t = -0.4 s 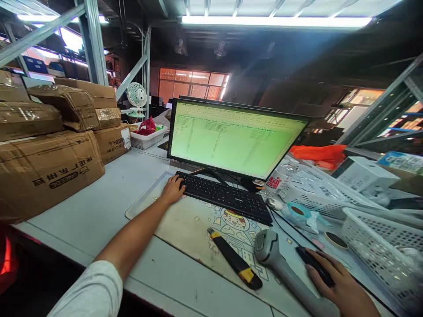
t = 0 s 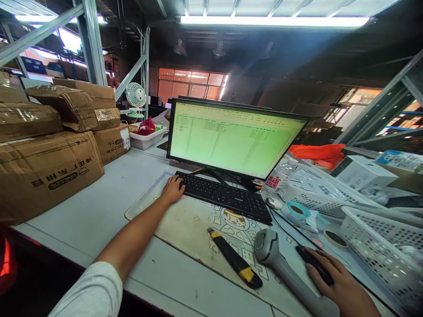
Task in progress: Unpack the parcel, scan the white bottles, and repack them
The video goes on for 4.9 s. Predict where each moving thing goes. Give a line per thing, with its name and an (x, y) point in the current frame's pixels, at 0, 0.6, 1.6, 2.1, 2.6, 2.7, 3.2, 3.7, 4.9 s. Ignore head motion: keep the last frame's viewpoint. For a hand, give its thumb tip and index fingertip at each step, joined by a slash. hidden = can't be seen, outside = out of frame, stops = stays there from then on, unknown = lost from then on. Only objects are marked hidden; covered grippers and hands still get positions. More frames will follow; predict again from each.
left hand: (183, 185)/(183, 180) (183, 186)/(183, 180) (182, 185)/(181, 180) (182, 185)/(181, 180) (183, 185)/(182, 180) (183, 185)/(182, 180) (183, 185)/(182, 181) (183, 185)/(182, 181) (191, 195)/(191, 186)
right hand: (308, 261)/(303, 247) (310, 261)/(307, 249) (319, 264)/(315, 251) (318, 264)/(315, 251) (319, 263)/(315, 250) (319, 263)/(315, 250) (318, 263)/(314, 249) (319, 264)/(315, 250) (315, 263)/(312, 249)

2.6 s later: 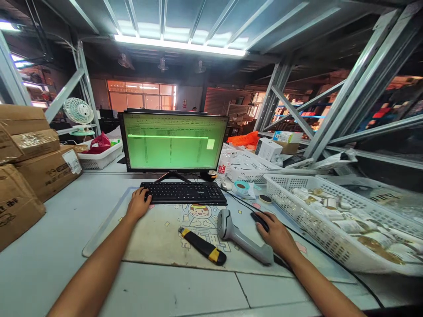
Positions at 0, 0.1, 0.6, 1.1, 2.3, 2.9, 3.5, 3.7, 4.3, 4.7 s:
left hand: (149, 195)/(148, 190) (149, 195)/(148, 191) (149, 195)/(148, 191) (149, 195)/(148, 191) (159, 202)/(158, 193) stops

